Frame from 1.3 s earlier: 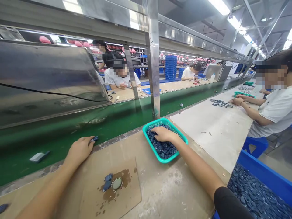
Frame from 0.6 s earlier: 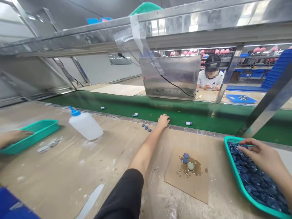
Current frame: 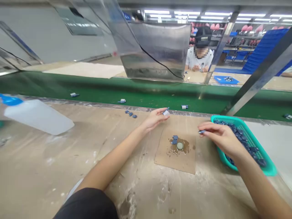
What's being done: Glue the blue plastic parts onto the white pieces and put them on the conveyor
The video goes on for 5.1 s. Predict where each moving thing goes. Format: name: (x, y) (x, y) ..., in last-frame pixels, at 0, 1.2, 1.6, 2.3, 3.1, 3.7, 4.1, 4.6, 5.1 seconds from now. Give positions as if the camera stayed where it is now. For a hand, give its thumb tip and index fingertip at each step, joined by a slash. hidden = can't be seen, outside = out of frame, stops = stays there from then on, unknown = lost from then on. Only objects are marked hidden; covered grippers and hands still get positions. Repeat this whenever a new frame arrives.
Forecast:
white and blue plastic piece: (167, 113) (178, 126) (183, 130) (190, 139) (186, 110) stops
white and blue plastic piece: (122, 101) (122, 101) (122, 101) (122, 101) (148, 103) (167, 105) (174, 121) (177, 125) (185, 135)
small blue plastic part: (202, 131) (178, 146) (192, 130) (195, 141) hidden hidden hidden hidden hidden
small blue plastic part: hidden hidden hidden hidden hidden (225, 127) (184, 143) (184, 139) (190, 134)
left hand: (167, 115)/(167, 108) (181, 133)/(182, 126) (186, 137)/(185, 129) (191, 141)/(195, 135) (166, 106)/(166, 102) (164, 105)/(163, 104) (172, 125)/(175, 120) (177, 123)/(177, 129) (186, 138)/(187, 140)
right hand: (203, 132)/(200, 130) (185, 146)/(182, 152) (194, 131)/(205, 132) (197, 140)/(191, 131) (229, 137)/(225, 133) (226, 129)/(224, 127) (186, 144)/(181, 142) (187, 141)/(188, 140) (191, 136)/(201, 132)

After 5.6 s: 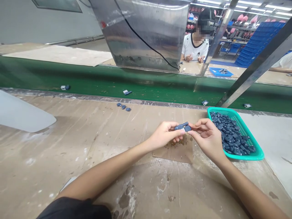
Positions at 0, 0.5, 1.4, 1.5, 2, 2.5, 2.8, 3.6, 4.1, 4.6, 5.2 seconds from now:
white and blue plastic piece: (182, 127) (185, 131) (164, 99) (245, 106) stops
white and blue plastic piece: (127, 92) (127, 92) (127, 92) (127, 92) (147, 100) (168, 109) (171, 119) (170, 122) (177, 126) (182, 123) (185, 128)
small blue plastic part: hidden hidden hidden hidden hidden hidden (180, 137) (183, 129) (185, 129) (187, 124) (188, 131)
left hand: (186, 133)/(183, 135) (192, 138)/(185, 139) (166, 97)/(165, 96) (161, 96)/(159, 95) unknown
right hand: (188, 132)/(196, 127) (186, 137)/(189, 133) (225, 125)/(224, 128) unknown

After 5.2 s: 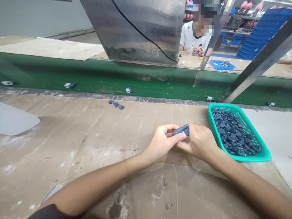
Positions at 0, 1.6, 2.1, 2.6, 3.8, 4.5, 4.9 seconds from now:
white and blue plastic piece: (182, 130) (246, 96) stops
white and blue plastic piece: (129, 90) hidden hidden (161, 100) (171, 112) (180, 118) (185, 125)
small blue plastic part: hidden (224, 100) (273, 133) outside (182, 126) (187, 121) (190, 131)
right hand: (178, 137)/(186, 135) (222, 100)/(221, 97) (252, 145)/(244, 144) outside (185, 127)/(190, 129) (190, 123)/(200, 126) (190, 132)/(181, 120)

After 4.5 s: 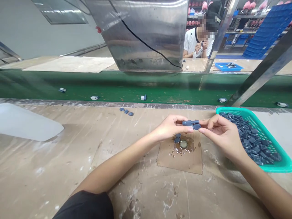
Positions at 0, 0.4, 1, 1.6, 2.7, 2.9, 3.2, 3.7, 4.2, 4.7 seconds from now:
white and blue plastic piece: (189, 123) (195, 131) (160, 92) hidden (165, 97) stops
white and blue plastic piece: (144, 97) (144, 97) (144, 97) (144, 97) (176, 118) (177, 119) (180, 122) (184, 127) (174, 118) (177, 121)
small blue plastic part: (197, 127) (200, 137) hidden hidden hidden hidden hidden hidden hidden hidden
small blue plastic part: hidden hidden hidden hidden (190, 139) (187, 141) (186, 141) (196, 126) (183, 143) (183, 144)
left hand: (194, 132)/(192, 128) (198, 139)/(196, 135) (161, 96)/(161, 95) (171, 100)/(170, 99) (181, 126)/(183, 117) (180, 125)/(183, 116) (182, 127)/(185, 119) (187, 133)/(185, 126) (176, 122)/(175, 118) (179, 127)/(180, 120)
right hand: (200, 129)/(211, 131) (201, 138)/(190, 125) (227, 120)/(222, 113) (232, 126)/(227, 121) (191, 140)/(188, 140) (191, 142)/(185, 142) (191, 142)/(187, 141) (198, 129)/(208, 123) (191, 144)/(185, 146) (190, 145)/(185, 147)

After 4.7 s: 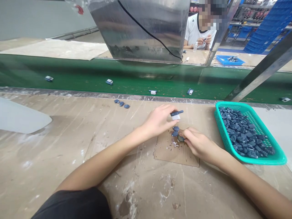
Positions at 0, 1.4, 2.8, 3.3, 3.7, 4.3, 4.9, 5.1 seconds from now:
white and blue plastic piece: (176, 114) (192, 133) hidden hidden (234, 93) stops
white and blue plastic piece: (153, 92) (153, 92) (184, 91) (180, 93) (185, 103) (198, 117) (201, 118) (207, 118)
small blue plastic part: (181, 139) (197, 136) hidden hidden hidden hidden hidden hidden
small blue plastic part: hidden hidden hidden (185, 135) (184, 137) (203, 118) (201, 119) (202, 120)
left hand: (178, 121)/(178, 114) (190, 134)/(192, 131) (184, 94)/(180, 92) (180, 97)/(182, 96) (189, 110)/(187, 102) (195, 122)/(197, 117) (196, 121)/(197, 118) (196, 121)/(199, 120)
right hand: (188, 139)/(182, 142) (198, 135)/(192, 126) (220, 118)/(213, 117) (187, 136)/(182, 138) (186, 138)/(182, 134) (206, 118)/(210, 108) (203, 121)/(207, 114) (203, 122)/(204, 116)

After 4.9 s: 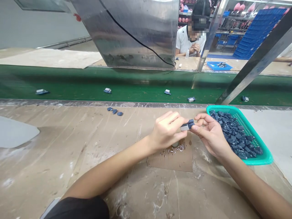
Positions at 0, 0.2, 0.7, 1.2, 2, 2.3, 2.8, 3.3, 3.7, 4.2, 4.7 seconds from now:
white and blue plastic piece: (186, 125) (191, 125) (190, 112) (187, 109) (183, 103) stops
white and blue plastic piece: (167, 92) (167, 92) (167, 92) (168, 98) (168, 108) (171, 110) (171, 112) (173, 119) (179, 127) (180, 130) (183, 131)
small blue plastic part: hidden hidden hidden hidden (228, 109) (181, 137) (175, 140) (188, 125) (190, 125) (187, 128) (188, 128)
left hand: (186, 127)/(187, 124) (186, 126)/(188, 125) (182, 115)/(191, 105) (182, 95)/(188, 91) (172, 113)/(171, 107) (175, 115)/(174, 107) (177, 117)/(176, 109) (178, 122)/(176, 118) (183, 129)/(181, 126) (181, 130)/(184, 125) (183, 130)/(187, 127)
right hand: (192, 126)/(196, 119) (192, 127)/(194, 121) (224, 109)/(220, 101) (233, 123)/(225, 120) (229, 109)/(228, 107) (182, 140)/(177, 138) (179, 141)/(175, 138) (189, 126)/(199, 118) (190, 124)/(199, 117) (188, 128)/(199, 124) (188, 130)/(197, 128)

